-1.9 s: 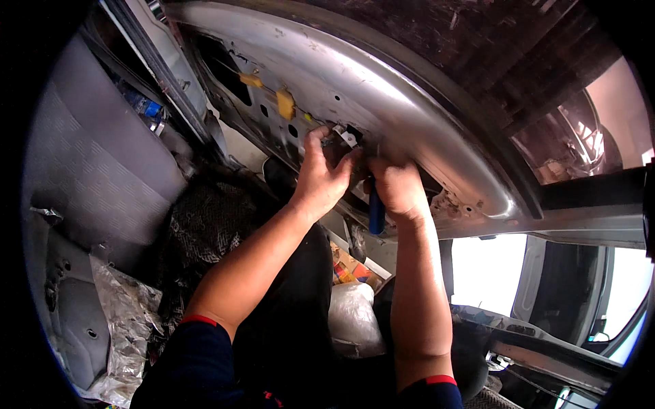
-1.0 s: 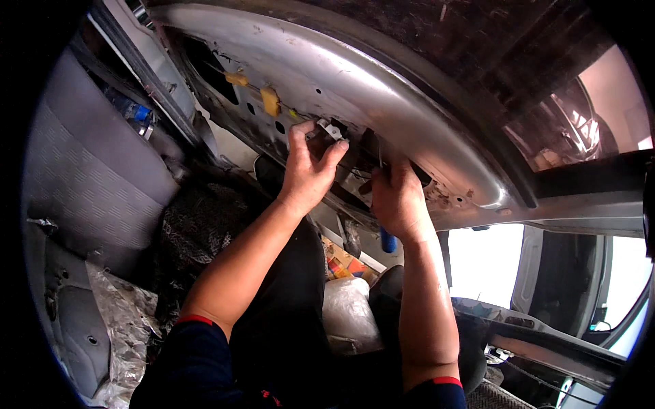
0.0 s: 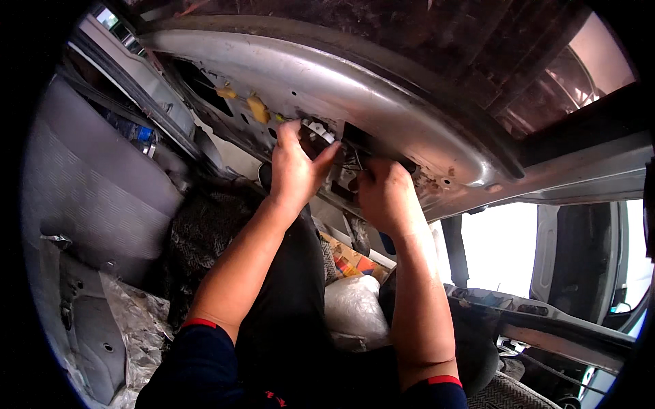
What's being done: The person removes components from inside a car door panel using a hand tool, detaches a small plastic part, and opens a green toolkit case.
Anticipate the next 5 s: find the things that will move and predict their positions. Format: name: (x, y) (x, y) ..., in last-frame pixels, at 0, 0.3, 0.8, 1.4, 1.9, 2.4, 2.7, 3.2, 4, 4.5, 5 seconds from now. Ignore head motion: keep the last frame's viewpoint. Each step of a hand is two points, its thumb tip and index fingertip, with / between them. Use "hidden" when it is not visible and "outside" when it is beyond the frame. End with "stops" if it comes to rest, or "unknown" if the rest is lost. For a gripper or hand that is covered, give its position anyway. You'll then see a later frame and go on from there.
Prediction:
blue-handled screwdriver: (375, 207) (371, 187) (360, 203) (378, 202) (358, 205) (351, 207) (342, 197) (345, 207) (337, 190) stops
black and white door latch handle: (316, 138) (317, 136) (319, 138) (324, 139) (325, 138) (320, 135) (309, 131) (302, 129) (291, 124) (291, 125) (281, 123)
left hand: (335, 146)/(304, 123) (337, 146)/(307, 124) (338, 147)/(305, 121) (340, 148)/(308, 120) (342, 146)/(308, 122) (338, 140)/(304, 120) (329, 133)/(299, 119) (319, 130)/(291, 118) (313, 127)/(285, 116) (311, 126)/(285, 113) (304, 124)/(273, 113)
right hand: (362, 172)/(362, 171) (355, 161)/(356, 162) (345, 168)/(341, 173) (358, 162)/(355, 165) (349, 161)/(344, 164) (343, 157)/(336, 160) (339, 174)/(329, 159) (343, 173)/(336, 191) (334, 180)/(331, 182) (339, 176)/(334, 194) (333, 171)/(329, 190)

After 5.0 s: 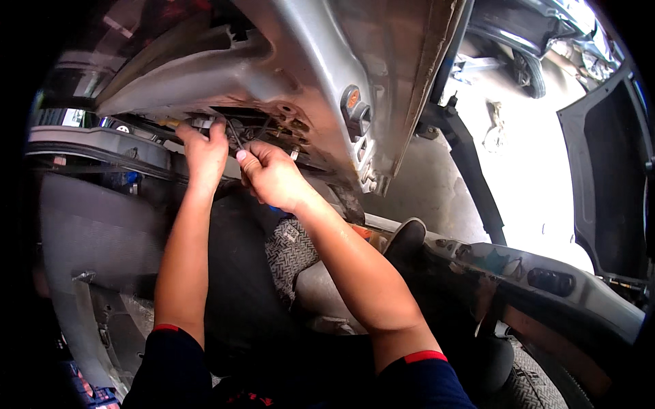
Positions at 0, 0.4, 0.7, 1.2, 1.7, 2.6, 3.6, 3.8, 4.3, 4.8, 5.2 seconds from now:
blue-handled screwdriver: (251, 166) (235, 161) (231, 161) (228, 158) (224, 158) hidden (225, 169) (224, 169) (231, 169) (230, 167) (234, 174)
black and white door latch handle: (203, 127) (192, 125) (187, 124) hidden hidden hidden hidden hidden hidden hidden hidden
left hand: (219, 119)/(196, 121) (207, 115)/(190, 119) (201, 117)/(184, 119) (192, 126)/(182, 123) (196, 140)/(190, 133) (205, 147)/(190, 136) (206, 151)/(196, 141) (206, 151)/(195, 139) (202, 144)/(190, 134) (201, 146)/(193, 138) (203, 146)/(194, 139)
right hand: (238, 152)/(245, 170) (225, 147)/(230, 165) (219, 148)/(223, 161) (220, 158)/(223, 165) (222, 155)/(224, 154) (222, 159)/(220, 157) (218, 166)/(216, 155) (217, 169)/(216, 160) (225, 170)/(223, 157) (226, 171)/(224, 159) (222, 169)/(215, 175)

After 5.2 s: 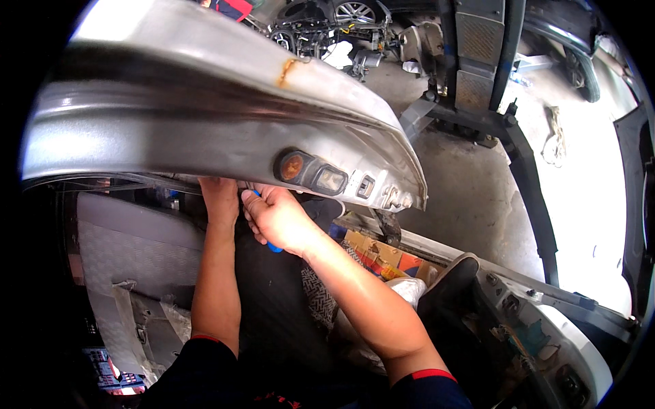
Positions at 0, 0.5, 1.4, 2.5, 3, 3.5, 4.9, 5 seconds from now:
left hand: (230, 163)/(222, 155) (233, 163)/(224, 154) (233, 165)/(220, 157) (240, 167)/(229, 158) (241, 170)/(234, 159) stops
right hand: (243, 195)/(237, 200) (256, 211)/(256, 211) (260, 234)/(268, 187) (262, 214)/(267, 198) (260, 213)/(265, 202) (262, 212)/(266, 202) (263, 212)/(262, 194) (263, 212)/(262, 192)

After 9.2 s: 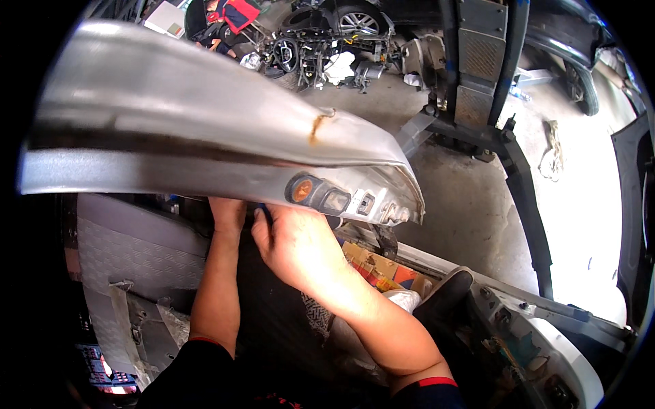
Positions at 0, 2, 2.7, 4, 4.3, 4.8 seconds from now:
blue-handled screwdriver: (263, 210) (255, 198) (254, 197) (259, 193) (251, 186) (249, 175)
black and white door latch handle: hidden hidden hidden hidden (225, 173) (221, 152)
left hand: (243, 177)/(237, 168) (223, 166)/(212, 158) (224, 165)/(212, 157) (228, 163)/(218, 153) (210, 156)/(217, 149) (215, 139)/(220, 138)
right hand: (259, 211)/(261, 200) (261, 212)/(264, 196) (258, 217)/(263, 206) (263, 211)/(264, 194) (263, 209)/(260, 183) (261, 197)/(260, 172)

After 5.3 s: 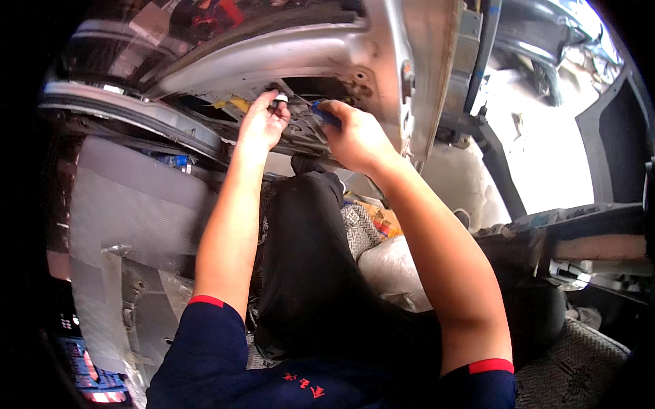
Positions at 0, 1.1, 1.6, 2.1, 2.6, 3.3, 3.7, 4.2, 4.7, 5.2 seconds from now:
blue-handled screwdriver: (317, 109) (332, 110) (340, 130) (293, 158) (229, 256) (253, 271) stops
black and white door latch handle: (279, 101) (280, 98) (280, 130) (232, 200) (241, 265) (245, 292) stops
left hand: (273, 91)/(275, 94) (278, 90)/(278, 95) (270, 124)/(283, 121) (230, 200)/(241, 188) (244, 273)/(242, 260) (236, 347)/(229, 334) outside outside outside outside
right hand: (330, 127)/(326, 108) (355, 132)/(335, 104) (363, 158)/(356, 127) (313, 175)/(316, 152) (242, 264)/(231, 251) (272, 288)/(261, 270) (271, 281)/(264, 263) (270, 277)/(266, 262) stops

